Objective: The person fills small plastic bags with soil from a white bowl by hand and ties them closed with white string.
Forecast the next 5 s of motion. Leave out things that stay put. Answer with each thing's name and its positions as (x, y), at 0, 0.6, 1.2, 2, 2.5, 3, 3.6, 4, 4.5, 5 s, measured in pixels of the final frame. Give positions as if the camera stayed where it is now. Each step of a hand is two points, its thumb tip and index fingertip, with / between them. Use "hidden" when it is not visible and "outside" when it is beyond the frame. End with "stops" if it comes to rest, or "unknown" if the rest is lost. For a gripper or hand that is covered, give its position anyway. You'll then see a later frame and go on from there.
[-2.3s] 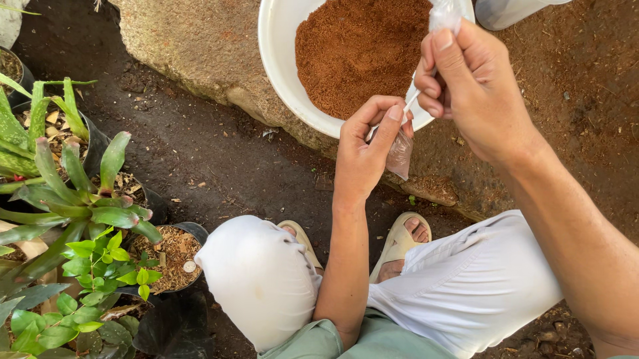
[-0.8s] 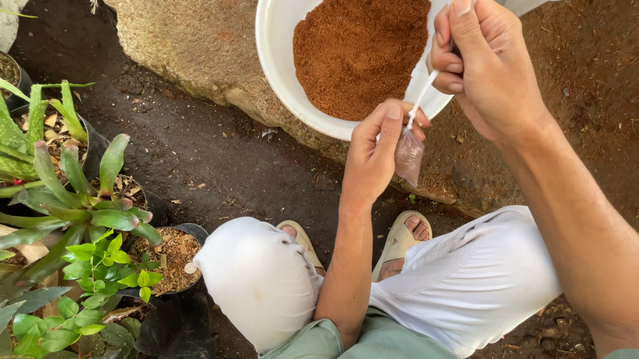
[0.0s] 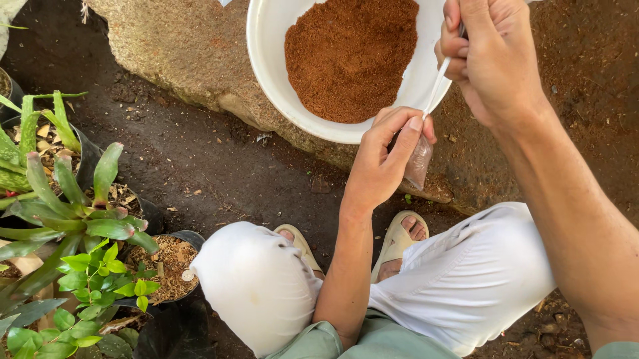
small clear plastic bag with soil: (421, 140) (425, 104) (423, 92) (393, 87) (380, 93) (364, 104) (368, 112) (376, 112) (374, 106) (381, 120)
left hand: (417, 118)/(428, 137) (417, 119)/(420, 135) (408, 119)/(405, 137) (396, 115)/(402, 120) (381, 111)/(389, 119) (362, 109)/(367, 100) (368, 109)/(366, 106) (384, 122)/(369, 115) (367, 122)/(357, 130) (375, 129)/(364, 123)
right hand: outside/(458, 30) outside/(435, 47) outside/(449, 45) (403, 67)/(397, 91) (388, 92)/(385, 72) (379, 112)/(381, 99) (381, 114)/(388, 97) (381, 103)/(387, 108) (382, 92)/(399, 95) (392, 115)/(397, 96)

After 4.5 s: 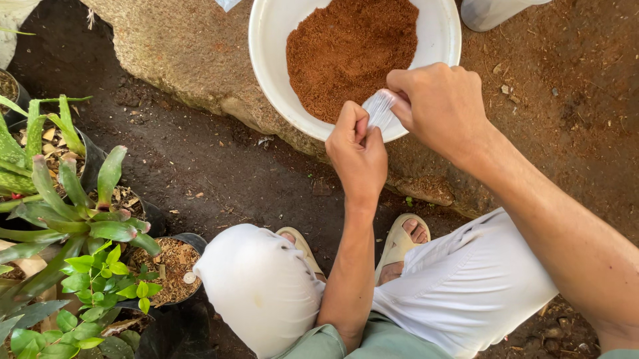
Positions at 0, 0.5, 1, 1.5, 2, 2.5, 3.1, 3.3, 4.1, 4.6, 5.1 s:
small clear plastic bag with soil: (377, 112) (384, 125) (369, 117) (378, 97) (357, 121) (367, 114) (363, 107) (369, 115) stops
left hand: (370, 128)/(360, 135) (378, 134)/(367, 128) (371, 119)/(359, 121) (373, 122)/(361, 119) (358, 111)/(343, 114) (359, 119)/(341, 119) (359, 117)/(348, 119) (365, 121)/(351, 117) (360, 119)/(351, 126) (376, 117)/(358, 107) (366, 117)/(358, 117)
right hand: (385, 98)/(401, 101) (394, 121)/(399, 102) (377, 112)/(385, 112) (388, 78)/(392, 80) (376, 115)/(383, 115) (381, 96)/(396, 101) (368, 99)/(383, 101) (371, 97)/(384, 101) (390, 105)/(387, 108) (390, 114)/(388, 106) (383, 112)/(381, 109)

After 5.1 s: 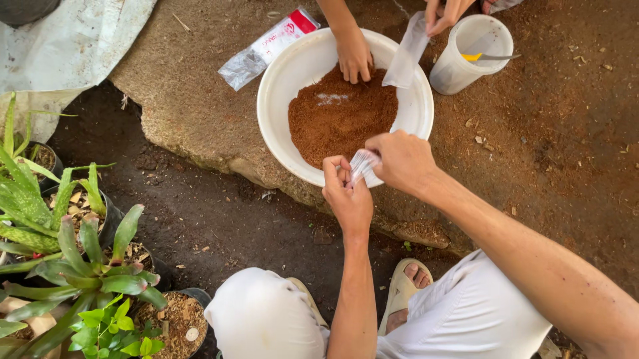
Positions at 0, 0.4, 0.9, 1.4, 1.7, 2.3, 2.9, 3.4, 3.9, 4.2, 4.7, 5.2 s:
small clear plastic bag with soil: (361, 166) (363, 168) (361, 172) (362, 171) (362, 167) (360, 160) (313, 158) (328, 109) (321, 133) (327, 127) (319, 129) (322, 132)
left hand: (358, 166)/(351, 167) (355, 172)/(345, 167) (360, 171)/(349, 169) (354, 169)/(346, 176) (356, 165)/(348, 175) (354, 168)/(346, 168) (306, 159)/(301, 153) (319, 88)/(318, 96) (309, 121)/(313, 122) (314, 121)/(316, 119) (309, 114)/(313, 113) (311, 112)/(307, 112)
right hand: (372, 161)/(371, 159) (374, 161)/(373, 158) (368, 169)/(370, 167) (374, 172)/(371, 168) (375, 164)/(370, 162) (373, 154)/(368, 149) (354, 144)/(360, 126) (329, 174)/(335, 171) (344, 131)/(344, 138) (338, 111)/(338, 116) (342, 114)/(323, 104) (337, 127)/(336, 125)

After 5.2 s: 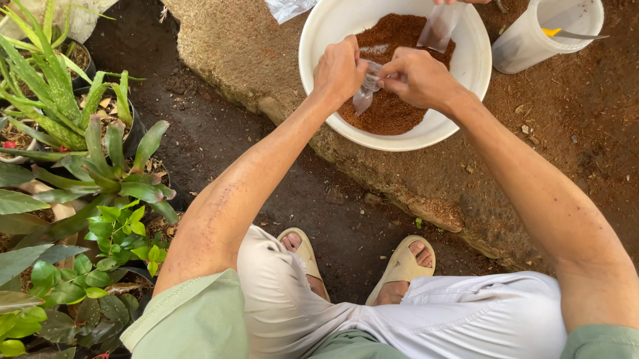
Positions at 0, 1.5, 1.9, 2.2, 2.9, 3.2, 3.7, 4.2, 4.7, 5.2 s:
small clear plastic bag with soil: (366, 85) (361, 90) (365, 88) (367, 95) (368, 100) (368, 100) (366, 98) (364, 95) (357, 81) (360, 86)
left hand: (360, 62)/(356, 61) (354, 66)/(358, 64) (357, 66)/(360, 65) (369, 65)/(369, 65) (371, 62)/(370, 63) (370, 60)/(369, 61) (366, 59)/(366, 61) (360, 51)/(358, 51) (346, 48)/(348, 43) (349, 51)/(353, 48)
right hand: (384, 80)/(383, 79) (384, 67)/(374, 57) (378, 94)/(376, 83) (375, 101)/(379, 98) (373, 100)/(368, 91) (375, 105)/(370, 96) (373, 104)/(367, 85) (376, 92)/(366, 83) (376, 119)/(382, 111) (378, 100)/(377, 110)

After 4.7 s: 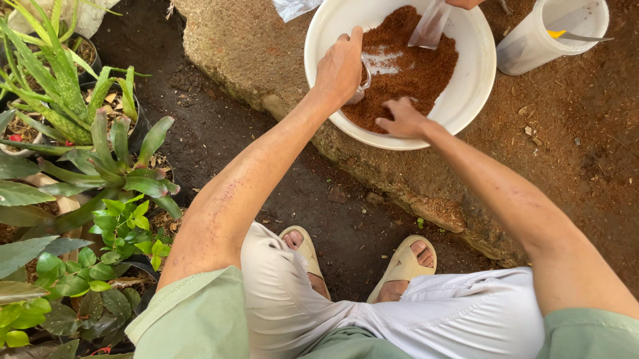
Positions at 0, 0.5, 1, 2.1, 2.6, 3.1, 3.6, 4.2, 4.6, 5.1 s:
small clear plastic bag with soil: (361, 82) (364, 86) (365, 87) (369, 90) (373, 84) (365, 94) (369, 96) (375, 89) (380, 95) (378, 101)
left hand: (351, 48)/(353, 43) (354, 51)/(357, 49) (357, 58)/(361, 58) (369, 54)/(366, 61) (378, 54)/(376, 62) (375, 58)/(373, 68) (376, 57)/(372, 68) (380, 57)/(375, 66) (374, 53)/(373, 66) (382, 70)/(380, 56)
right hand: (380, 120)/(385, 112) (382, 101)/(381, 111) (387, 64)/(374, 53) (382, 86)/(382, 75) (377, 92)/(376, 86) (377, 94)/(375, 82) (379, 97)/(372, 85) (380, 101)/(373, 99) (383, 94)/(373, 74) (384, 93)/(383, 92)

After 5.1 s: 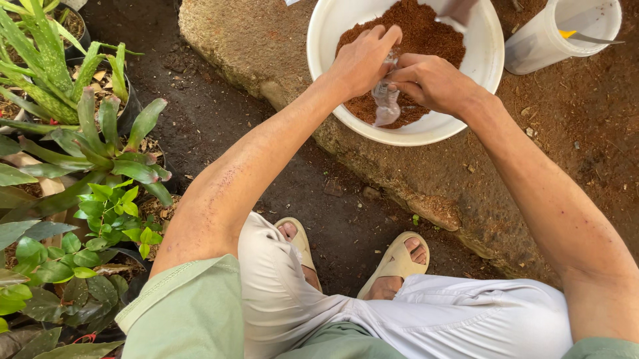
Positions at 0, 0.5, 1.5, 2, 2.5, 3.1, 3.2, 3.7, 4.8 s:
small clear plastic bag with soil: (385, 94) (394, 63) (382, 78) (381, 89) (385, 90) (526, 64) (527, 84) (528, 119) (533, 118)
left hand: (392, 61)/(390, 47) (389, 38)/(387, 47) (387, 50)/(380, 51) (390, 57)/(383, 65) (396, 53)/(391, 62) (547, 71)/(565, 47) (550, 95)/(567, 66) (527, 143)/(545, 102) (543, 134)/(543, 120)
right hand: (393, 86)/(392, 85) (386, 92)/(390, 79) (388, 99)/(383, 78) (391, 97)/(391, 88) (396, 87)/(402, 78) (563, 22)/(555, 55) (566, 47)/(560, 76) (523, 116)/(517, 140) (548, 121)/(538, 143)

